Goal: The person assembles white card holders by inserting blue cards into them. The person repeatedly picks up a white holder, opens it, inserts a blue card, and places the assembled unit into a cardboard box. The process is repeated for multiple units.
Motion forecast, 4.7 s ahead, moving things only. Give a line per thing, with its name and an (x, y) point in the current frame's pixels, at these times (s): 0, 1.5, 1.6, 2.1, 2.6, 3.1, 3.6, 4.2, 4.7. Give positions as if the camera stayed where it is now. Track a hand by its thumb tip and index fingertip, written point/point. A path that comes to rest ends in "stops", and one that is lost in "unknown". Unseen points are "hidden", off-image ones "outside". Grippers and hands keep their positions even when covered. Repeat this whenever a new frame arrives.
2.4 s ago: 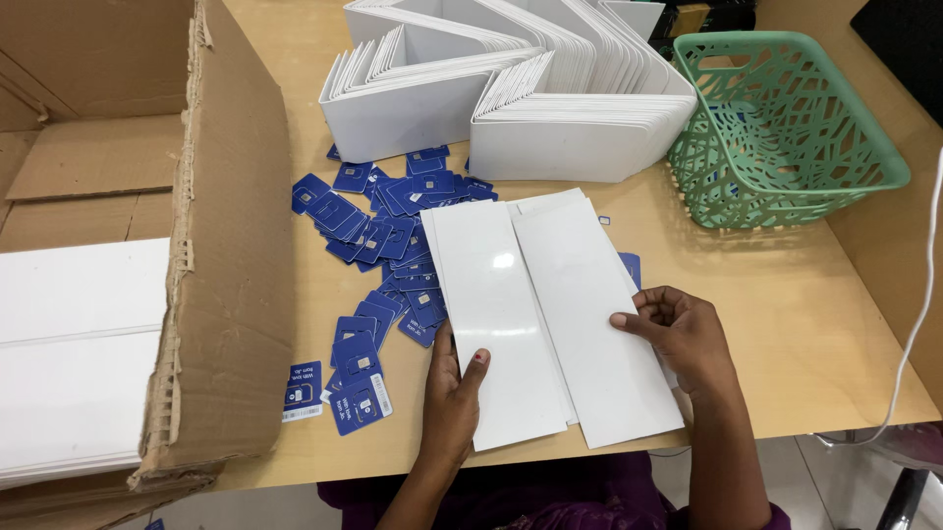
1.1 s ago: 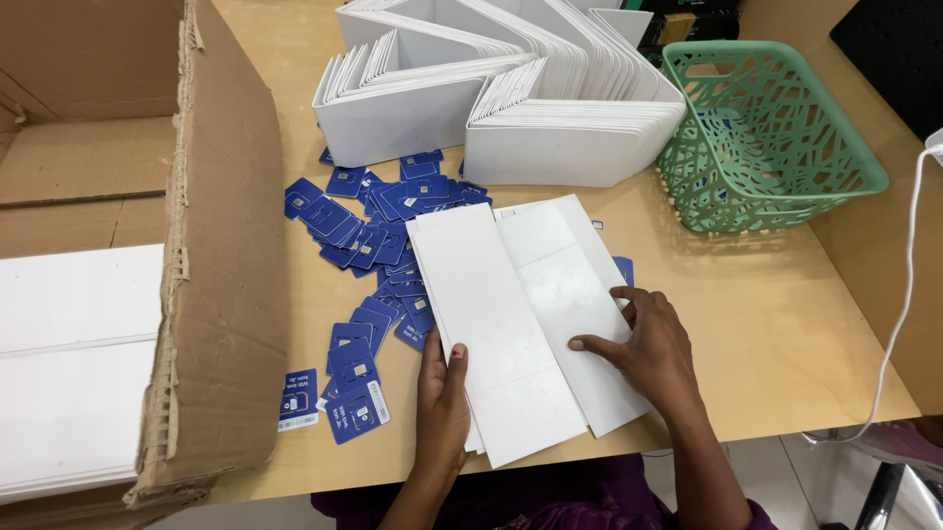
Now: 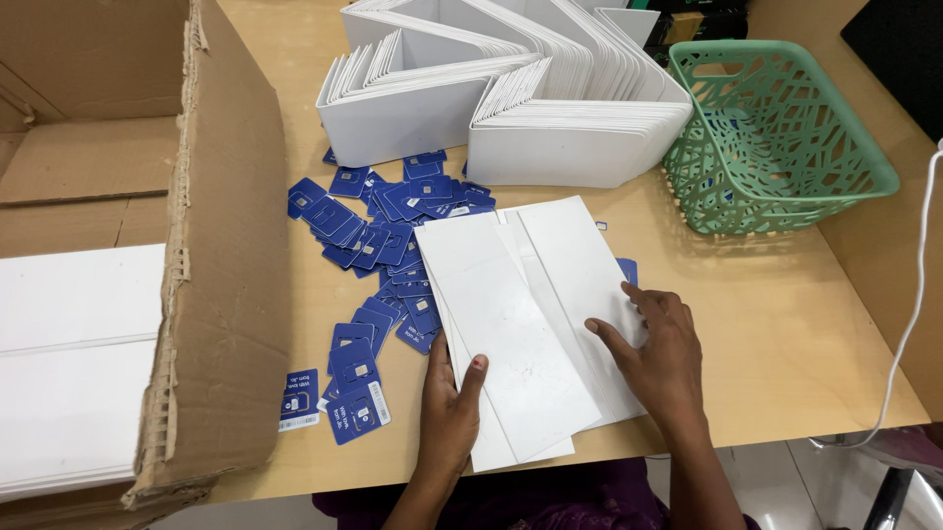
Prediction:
stack of flat white sheets: (494, 339) (483, 337) (481, 337) (480, 342) (485, 339) (480, 335) (466, 343) (484, 339) (491, 336)
flat white sheet: hidden (573, 313) (574, 313) (615, 308) (495, 337) hidden hidden hidden hidden
flat white sheet: hidden hidden hidden hidden (571, 314) (594, 301) (557, 312) (502, 338) hidden
flat white sheet: hidden hidden hidden hidden hidden hidden hidden (573, 294) (528, 318)
left hand: (486, 354)/(455, 320) (495, 363)/(453, 328) (483, 359)/(449, 325) (492, 358)/(464, 332) (485, 367)/(448, 331) (465, 365)/(440, 328) (508, 371)/(461, 330) (482, 361)/(446, 324) (507, 369)/(459, 324)
right hand: (590, 326)/(625, 289) (585, 331)/(627, 291) (585, 343)/(633, 302) (644, 310)/(646, 300) (575, 346)/(620, 319) (609, 327)/(628, 306) (612, 327)/(601, 303) (604, 323)/(611, 314) (592, 335)/(579, 314)

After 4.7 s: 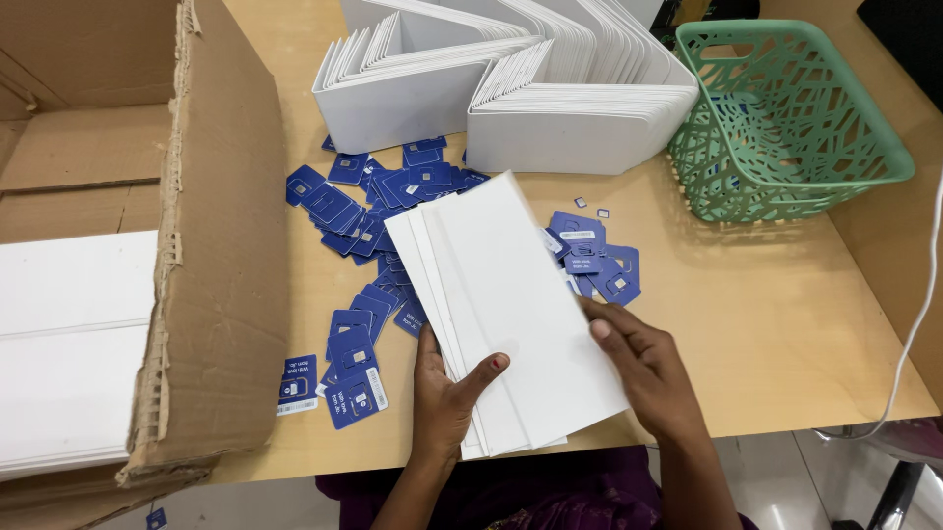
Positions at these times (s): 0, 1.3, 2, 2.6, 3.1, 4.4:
stack of flat white sheets: (494, 324) (495, 278) (507, 260) (308, 212) outside (69, 288)
left hand: (509, 357)/(462, 312) (364, 269)/(346, 241) (423, 257)/(382, 236) (44, 343)/outside outside unknown
right hand: (595, 324)/(583, 303) (588, 292)/(587, 262) (576, 274)/(607, 239) (459, 206)/(483, 155) (62, 165)/outside (444, 186)/(434, 179)

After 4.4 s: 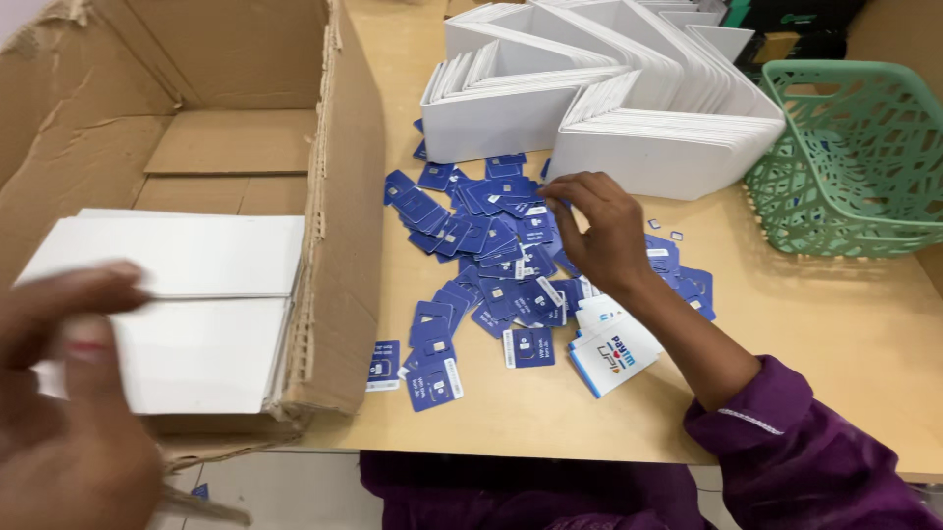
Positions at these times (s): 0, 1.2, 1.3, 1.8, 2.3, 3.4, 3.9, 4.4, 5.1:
bunch of folded white QR holders: hidden (623, 180) (573, 185) (550, 278) (542, 279) (515, 261) (516, 276) (522, 276) (517, 257)
folded white QR holder: hidden hidden (661, 155) (661, 155) (661, 155) (546, 232) (538, 267) (544, 268) hidden
folded white QR holder: hidden hidden hidden hidden hidden (646, 157) (646, 157) (628, 174) (548, 239)
right hand: (550, 199)/(543, 191) (681, 195)/(664, 180) (655, 216)/(635, 202) (638, 248)/(639, 210) (699, 196)/(717, 155) (587, 308)/(560, 279) (663, 201)/(683, 159) (685, 200)/(699, 171) (589, 315)/(564, 283)

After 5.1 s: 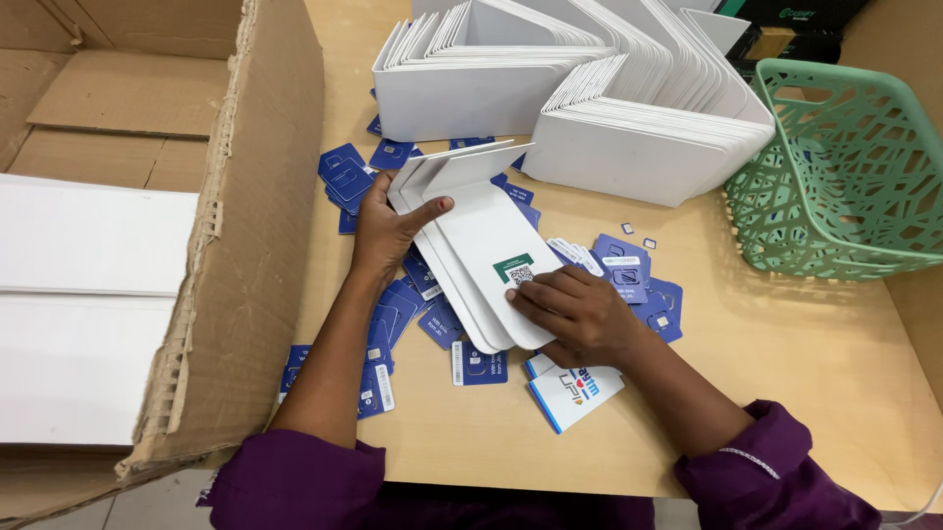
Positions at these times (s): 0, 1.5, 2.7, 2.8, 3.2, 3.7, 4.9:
folded white QR holder: (498, 243) (460, 265) hidden hidden hidden hidden hidden
folded white QR holder: (616, 162) (585, 186) (491, 232) (491, 232) (502, 229) (502, 257) (467, 257)
folded white QR holder: hidden (619, 156) (619, 156) (619, 156) (619, 156) (619, 156) (568, 186)
left hand: (448, 198)/(420, 176) (411, 173)/(408, 164) (415, 190)/(412, 182) (415, 189)/(412, 184) (446, 207)/(418, 187) (439, 189)/(408, 190) (422, 173)/(418, 172)
right hand: (540, 330)/(513, 294) (650, 213)/(661, 201) (526, 333)/(504, 283) (518, 351)/(497, 277) (522, 361)/(496, 281) (542, 278)/(560, 206) (638, 219)/(620, 207)

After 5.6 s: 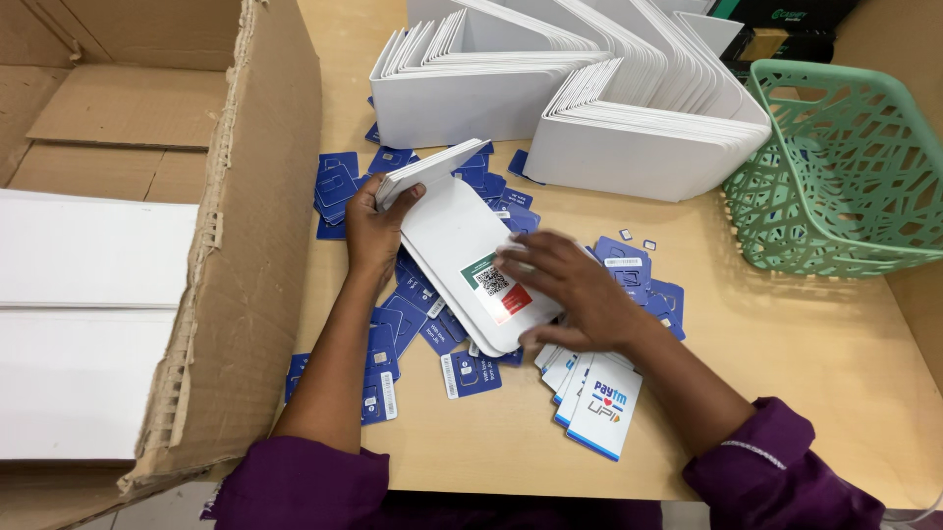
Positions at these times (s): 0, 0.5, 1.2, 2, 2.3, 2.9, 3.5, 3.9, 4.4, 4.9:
folded white QR holder: (619, 159) (619, 159) (531, 212) (487, 264) (482, 263) hidden hidden hidden hidden hidden
folded white QR holder: hidden hidden (615, 161) (615, 161) (609, 164) (506, 225) (488, 266) (487, 261) hidden hidden
folded white QR holder: hidden hidden hidden hidden hidden (622, 159) (622, 159) (576, 182) (504, 229) (493, 257)
left hand: (426, 188)/(414, 178) (429, 192)/(421, 179) (428, 192)/(419, 177) (428, 191)/(416, 181) (426, 191)/(417, 181) (447, 210)/(416, 178) (433, 197)/(421, 188) stops
right hand: (523, 332)/(508, 260) (635, 214)/(647, 179) (597, 247)/(577, 230) (594, 217)/(619, 150) (636, 206)/(661, 154) (540, 284)/(524, 252) (626, 205)/(661, 138) (632, 208)/(634, 187) (542, 290)/(530, 260) (578, 233)/(589, 176)

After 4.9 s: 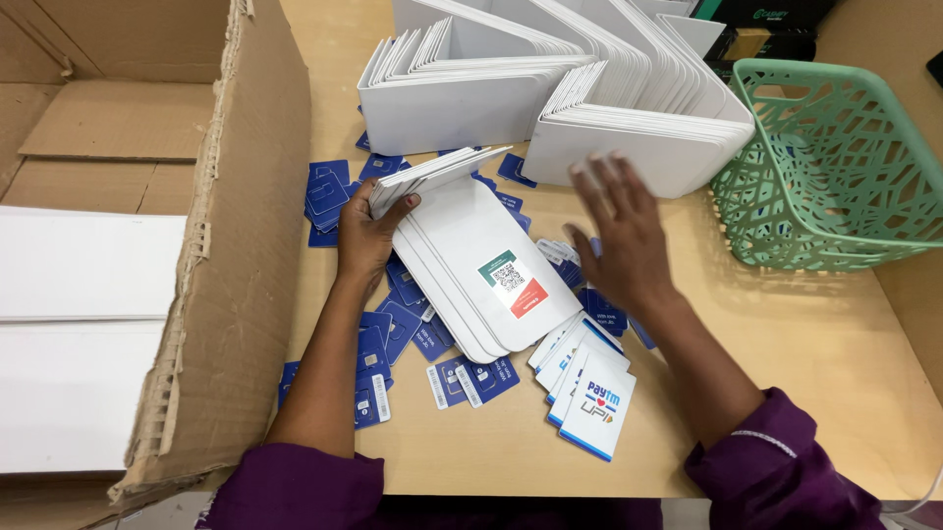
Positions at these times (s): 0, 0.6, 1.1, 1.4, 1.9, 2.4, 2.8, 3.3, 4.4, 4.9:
bunch of folded white QR holders: (469, 265) (463, 265) (466, 262) (464, 264) (469, 267) (470, 265) (475, 269) (475, 275) (471, 228) (519, 183)
folded white QR holder: (611, 155) (601, 167) (530, 214) (496, 234) (491, 264) (492, 262) (491, 269) (489, 278) hidden hidden
folded white QR holder: hidden hidden (615, 159) (615, 159) (615, 159) (601, 166) (559, 190) (564, 164) (478, 232) (533, 208)
left hand: (421, 198)/(406, 184) (418, 196)/(408, 183) (419, 195)/(406, 180) (440, 222)/(406, 180) (426, 201)/(409, 191) (427, 201)/(410, 189) (427, 200)/(409, 188) (438, 202)/(407, 191) (393, 187)/(373, 170) (447, 212)/(395, 160)
right hand: (569, 233)/(578, 177) (629, 204)/(636, 157) (593, 253)/(567, 230) (509, 304)/(494, 266) (600, 207)/(624, 142) (633, 203)/(639, 162) (629, 218)/(621, 211) (636, 211)/(636, 205) (538, 253)/(603, 188) (583, 231)/(605, 196)

